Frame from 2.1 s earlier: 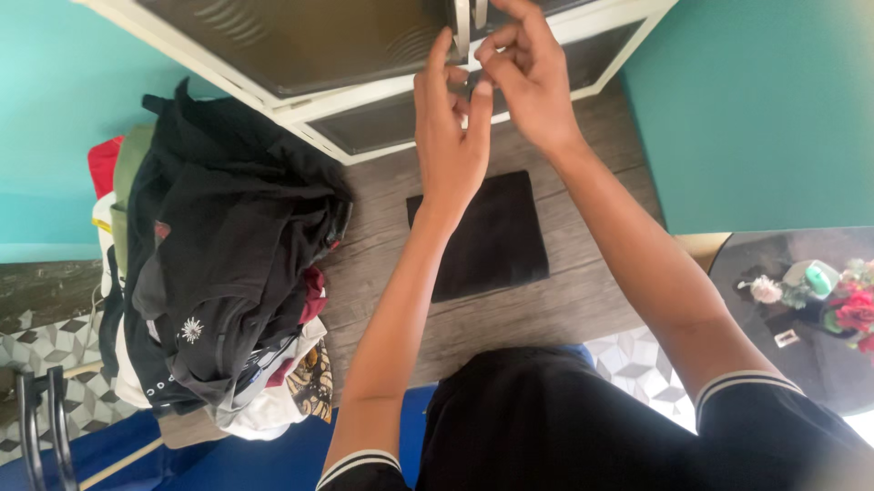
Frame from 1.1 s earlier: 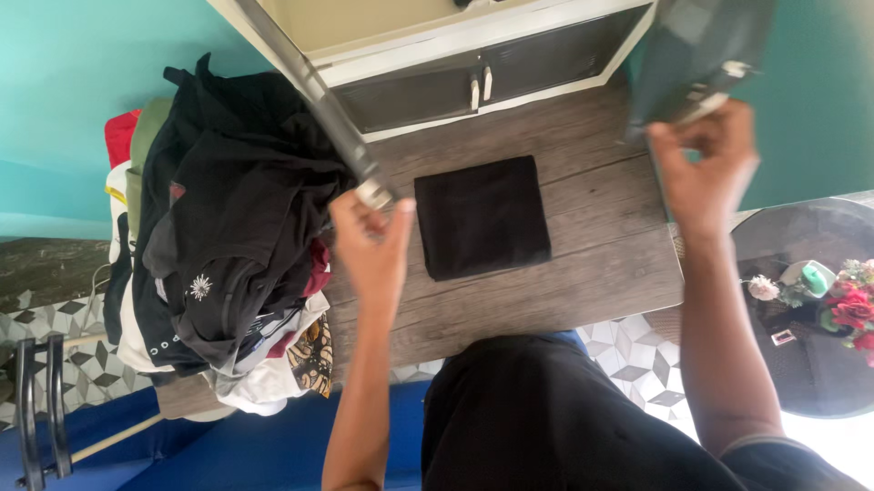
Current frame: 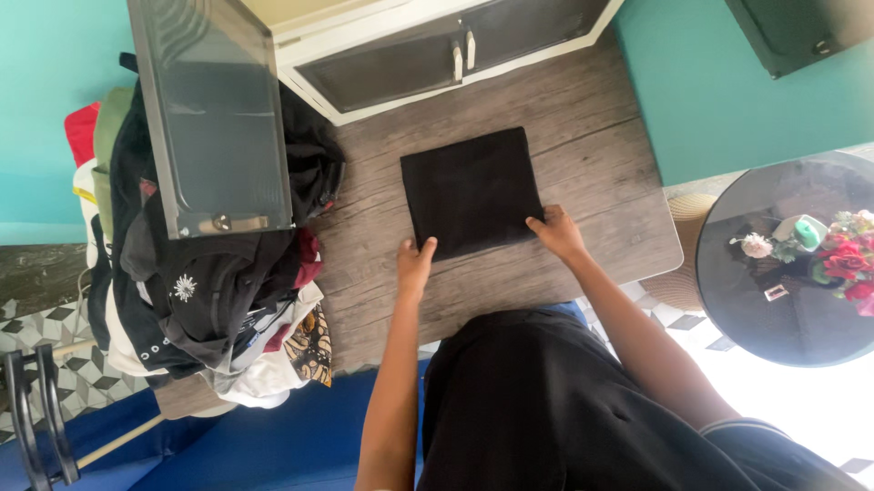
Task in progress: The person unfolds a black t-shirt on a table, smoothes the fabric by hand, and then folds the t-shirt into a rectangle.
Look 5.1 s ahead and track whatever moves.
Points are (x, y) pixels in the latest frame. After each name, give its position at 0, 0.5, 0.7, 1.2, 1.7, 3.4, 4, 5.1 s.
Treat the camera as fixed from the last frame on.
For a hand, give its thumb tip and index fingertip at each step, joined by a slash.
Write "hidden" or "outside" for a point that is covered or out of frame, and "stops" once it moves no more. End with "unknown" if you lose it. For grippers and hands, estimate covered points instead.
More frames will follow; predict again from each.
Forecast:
folded black garment: (472, 192) (485, 223) (491, 249) (501, 262) (521, 236) outside outside outside
left hand: (434, 237)/(409, 238) (442, 273)/(435, 280) (448, 292)/(432, 290) (470, 280)/(457, 271) (470, 257)/(453, 234) outside outside (411, 155)/(384, 112)
right hand: (529, 220)/(539, 218) (549, 255)/(555, 250) (557, 270)/(563, 268) (544, 256)/(543, 244) (583, 222)/(574, 199) outside outside (601, 142)/(608, 101)

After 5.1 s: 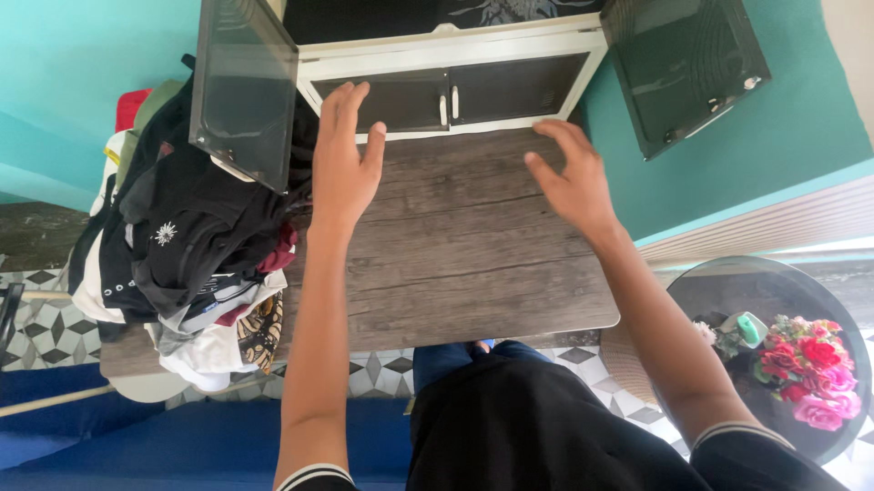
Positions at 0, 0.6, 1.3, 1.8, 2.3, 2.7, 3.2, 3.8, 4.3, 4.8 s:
smoked translucent cabinet door: (246, 85) (257, 92) (384, 21) (379, 5) (377, 14) stops
smoked translucent cabinet door: (683, 68) (683, 68) (677, 114) (625, 105) (575, 55) (555, 55) (546, 61) hidden hidden hidden
left hand: (378, 123)/(363, 84) (238, 166)/(197, 131) (479, 93)/(491, 14) (491, 45)/outside (495, 42)/outside (493, 45)/outside (471, 84)/(475, 24) (442, 110)/(446, 61) (468, 99)/(471, 47) (375, 179)/(360, 137)
right hand: (532, 155)/(540, 124) (735, 178)/(801, 123) (718, 145)/(705, 143) (632, 123)/(626, 126) (538, 46)/(549, 14) (524, 48)/(536, 15) (525, 74)/(540, 39) (508, 63)/(523, 28) (518, 83)/(537, 49) (450, 182)/(452, 157)

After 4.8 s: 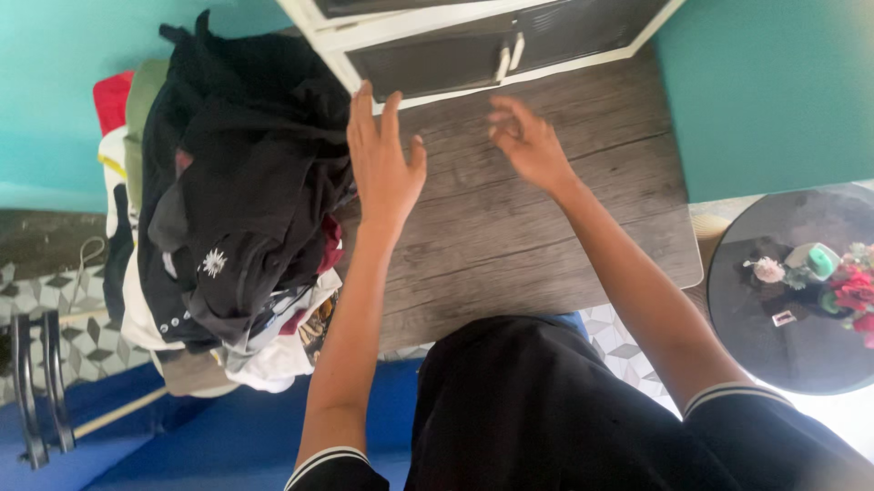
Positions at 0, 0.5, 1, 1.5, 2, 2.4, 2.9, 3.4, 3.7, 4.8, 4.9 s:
black t-shirt with portrait print: (249, 205) (234, 212) (258, 231) (413, 216) (451, 245) (460, 256) (493, 236) (489, 234) (487, 235) (495, 241) (494, 240)
left hand: (413, 140)/(394, 94) (268, 209)/(242, 203) (325, 233)/(317, 240) (432, 264)/(418, 252) (438, 260)/(429, 256) (463, 261)/(462, 254) (481, 290)/(493, 286) (413, 255)/(409, 240) (477, 309)/(464, 288) (454, 245)/(454, 232) (453, 245)/(453, 233)
right hand: (494, 131)/(493, 101) (487, 227)/(481, 219) (455, 237)/(447, 242) (477, 246)/(466, 239) (488, 286)/(503, 294) (481, 311)/(507, 311) (520, 250)/(518, 235) (559, 249)/(577, 232) (520, 300)/(528, 302) (525, 292)/(532, 266) (525, 301)/(530, 282)

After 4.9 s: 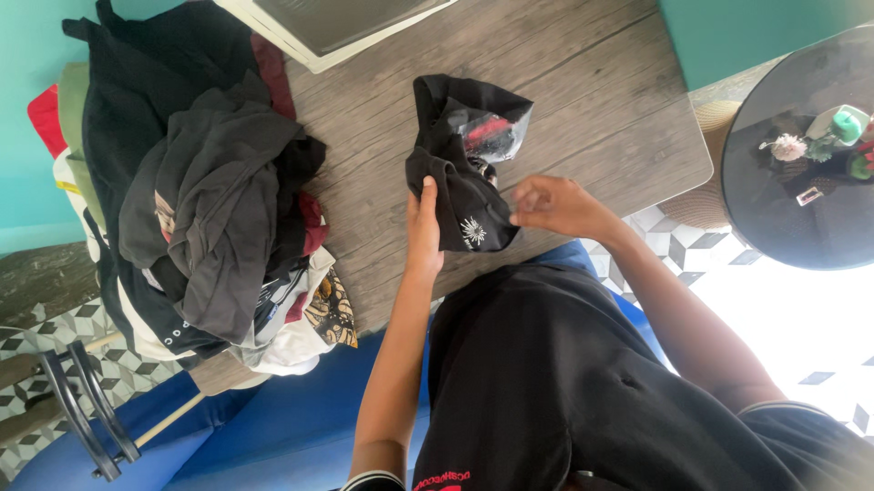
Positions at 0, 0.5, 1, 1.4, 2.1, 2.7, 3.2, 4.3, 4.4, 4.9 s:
black t-shirt with portrait print: (467, 164) (471, 155) (450, 127) (438, 109) (453, 128) (475, 158) (449, 135) (437, 144) (437, 141) (438, 150)
left hand: (426, 180)/(429, 168) (432, 181)/(433, 174) (390, 126)/(371, 159) (386, 104)/(368, 104) (467, 199)/(425, 184) (458, 214)/(458, 219) (445, 175)/(424, 176) (499, 201)/(470, 176) (506, 199)/(469, 175) (455, 188)/(453, 181)
right hand: (514, 221)/(518, 199) (537, 183)/(546, 181) (555, 26)/(568, 21) (514, 63)/(530, 27) (494, 211)/(492, 195) (526, 121)/(521, 127) (494, 83)/(491, 83) (513, 193)/(502, 186) (511, 200)/(500, 194) (520, 157)/(505, 166)

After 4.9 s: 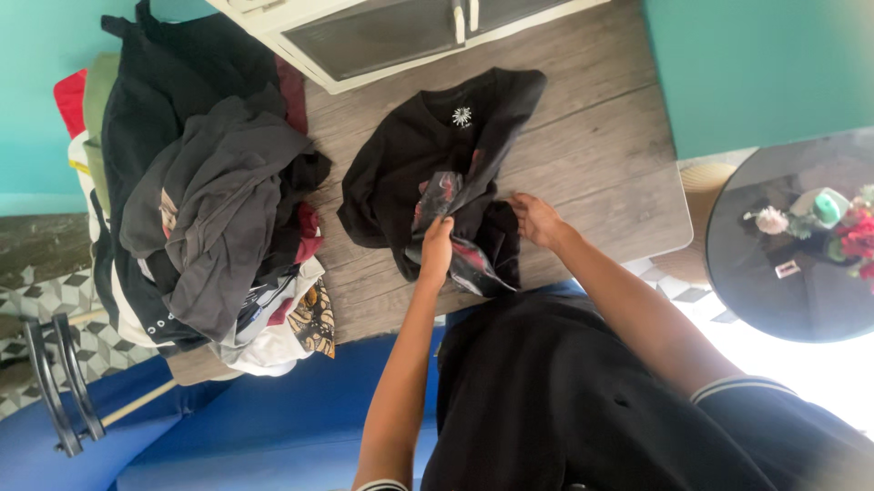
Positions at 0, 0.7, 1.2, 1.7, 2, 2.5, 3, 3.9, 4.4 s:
black t-shirt with portrait print: (437, 177) (445, 177) (467, 164) (466, 162) (468, 170) (471, 174) (471, 190) (471, 193) (479, 193)
left hand: (447, 218)/(447, 210) (450, 191)/(442, 182) (463, 200)/(440, 183) (444, 213)/(427, 193) (420, 272)/(406, 263) (445, 262)/(439, 275) (457, 282)/(453, 275) (440, 297)/(445, 299) (463, 275)/(451, 248)
right hand: (515, 196)/(499, 201) (516, 163)/(519, 166) (595, 143)/(592, 145) (584, 168)/(579, 176) (561, 241)/(561, 233) (509, 289)/(509, 269) (544, 268)/(522, 266) (535, 281)/(526, 280) (553, 257)/(554, 252)

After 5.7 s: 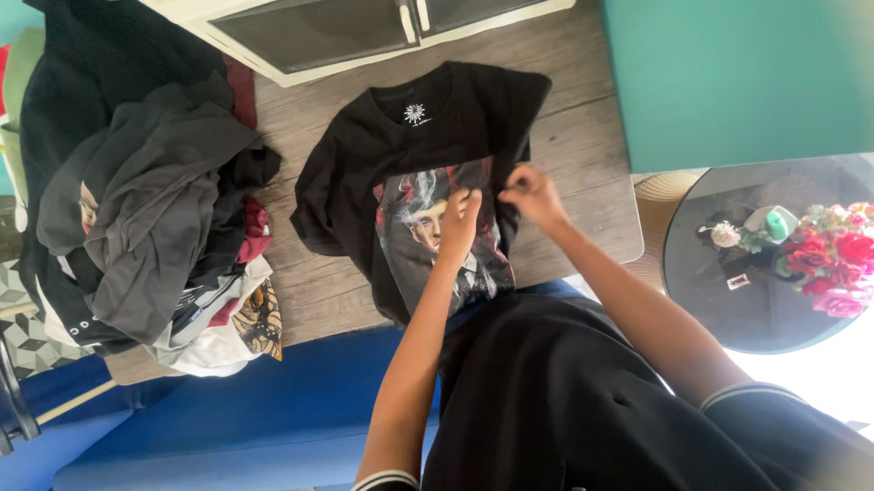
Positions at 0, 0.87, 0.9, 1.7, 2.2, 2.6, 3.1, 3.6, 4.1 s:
black t-shirt with portrait print: (423, 191) (423, 181) (423, 181) (425, 171) (425, 171) (425, 170) (428, 181) (429, 197) (430, 194)
left hand: (476, 196)/(467, 192) (467, 188)/(461, 180) (467, 188)/(460, 179) (387, 166)/(346, 158) (387, 173)/(347, 158) (435, 227)/(404, 199) (396, 273)/(361, 260) (395, 296)/(395, 290) (378, 293)/(373, 288)
right hand: (502, 194)/(510, 186) (556, 172)/(549, 149) (565, 170)/(558, 147) (572, 155)/(577, 131) (586, 129)/(606, 94) (561, 178)/(574, 146) (521, 243)/(521, 242) (513, 279)/(495, 276) (526, 282)/(521, 282)

